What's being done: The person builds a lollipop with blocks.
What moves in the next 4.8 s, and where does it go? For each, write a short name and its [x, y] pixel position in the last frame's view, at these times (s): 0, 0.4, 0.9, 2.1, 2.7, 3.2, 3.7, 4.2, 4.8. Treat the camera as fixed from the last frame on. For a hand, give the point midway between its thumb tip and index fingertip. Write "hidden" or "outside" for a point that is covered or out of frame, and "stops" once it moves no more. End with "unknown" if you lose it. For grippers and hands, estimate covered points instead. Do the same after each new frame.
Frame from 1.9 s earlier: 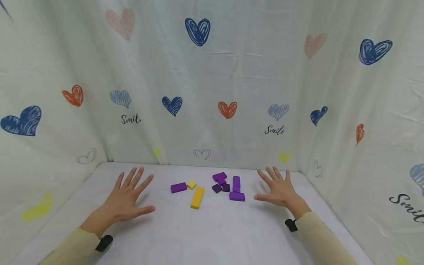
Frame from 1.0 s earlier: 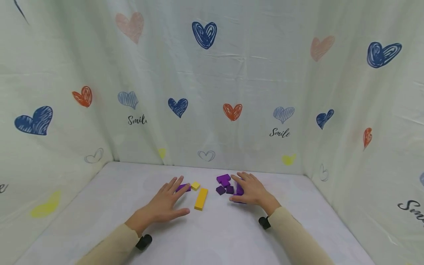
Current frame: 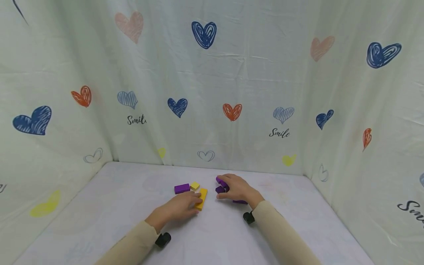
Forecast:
long yellow block: [201, 199] [201, 201] [198, 205] [196, 210] [196, 211] [197, 212] [199, 214] [202, 216] [203, 218]
small yellow square block: [195, 185] [195, 185] [195, 185] [194, 185] [195, 185] [198, 189] [201, 194] [202, 197] [203, 200]
left hand: [198, 210] [197, 213] [194, 217] [193, 222] [193, 222] [195, 224] [196, 225] [199, 227] [200, 229]
right hand: [215, 189] [212, 188] [206, 188] [190, 188] [190, 188] [195, 191] [199, 194] [200, 198] [200, 202]

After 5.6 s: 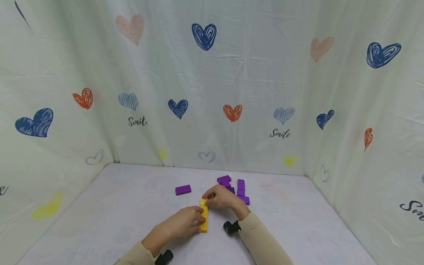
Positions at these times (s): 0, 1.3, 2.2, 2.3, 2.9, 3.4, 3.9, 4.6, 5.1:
purple rectangular block: [244, 200] [244, 200] [241, 200] [241, 200] [236, 202] [230, 203] [223, 203] [212, 200] [207, 201]
right hand: [201, 204] [228, 191] [239, 200] [239, 201] [235, 204] [230, 204] [223, 205] [211, 201] [206, 202]

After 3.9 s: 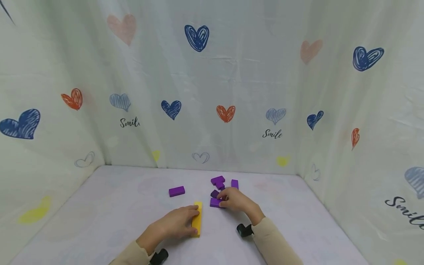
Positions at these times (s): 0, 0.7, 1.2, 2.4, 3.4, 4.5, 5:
purple rectangular block: [217, 203] [205, 200] [201, 201] stops
dark purple square block: [215, 194] hidden hidden hidden [209, 192] [198, 192] [196, 194]
right hand: [216, 205] [205, 202] [200, 203] [199, 203] [208, 194] [196, 194] [194, 195]

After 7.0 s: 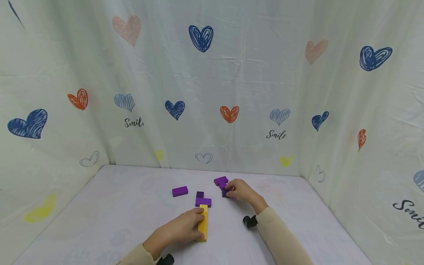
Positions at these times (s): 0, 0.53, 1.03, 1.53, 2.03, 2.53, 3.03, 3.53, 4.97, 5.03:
dark purple square block: [225, 193] [213, 194] [208, 194] stops
purple rectangular block: [238, 186] [238, 186] [238, 186] [238, 186] [238, 186] [238, 185] [238, 185] [238, 186] [222, 198] [221, 198]
right hand: [224, 194] [211, 195] [206, 195] [204, 196] [205, 196] [220, 187] [233, 185] [235, 186] [219, 202] [219, 201]

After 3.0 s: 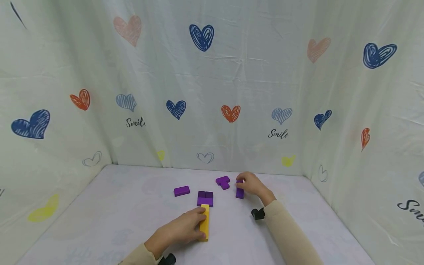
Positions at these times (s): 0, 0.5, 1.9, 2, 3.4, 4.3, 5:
purple rectangular block: [239, 185] [240, 186] [224, 198] [222, 198] [216, 194] stops
right hand: [235, 185] [237, 186] [221, 201] [220, 201] [213, 196] stops

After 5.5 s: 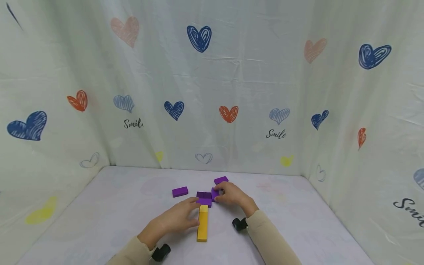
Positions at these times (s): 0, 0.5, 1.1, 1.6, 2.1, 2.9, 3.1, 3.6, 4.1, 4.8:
purple rectangular block: [180, 192] [181, 192] [181, 192] [187, 195] [193, 193] stops
left hand: [198, 217] [180, 197] [178, 196] [183, 199] [189, 197] stops

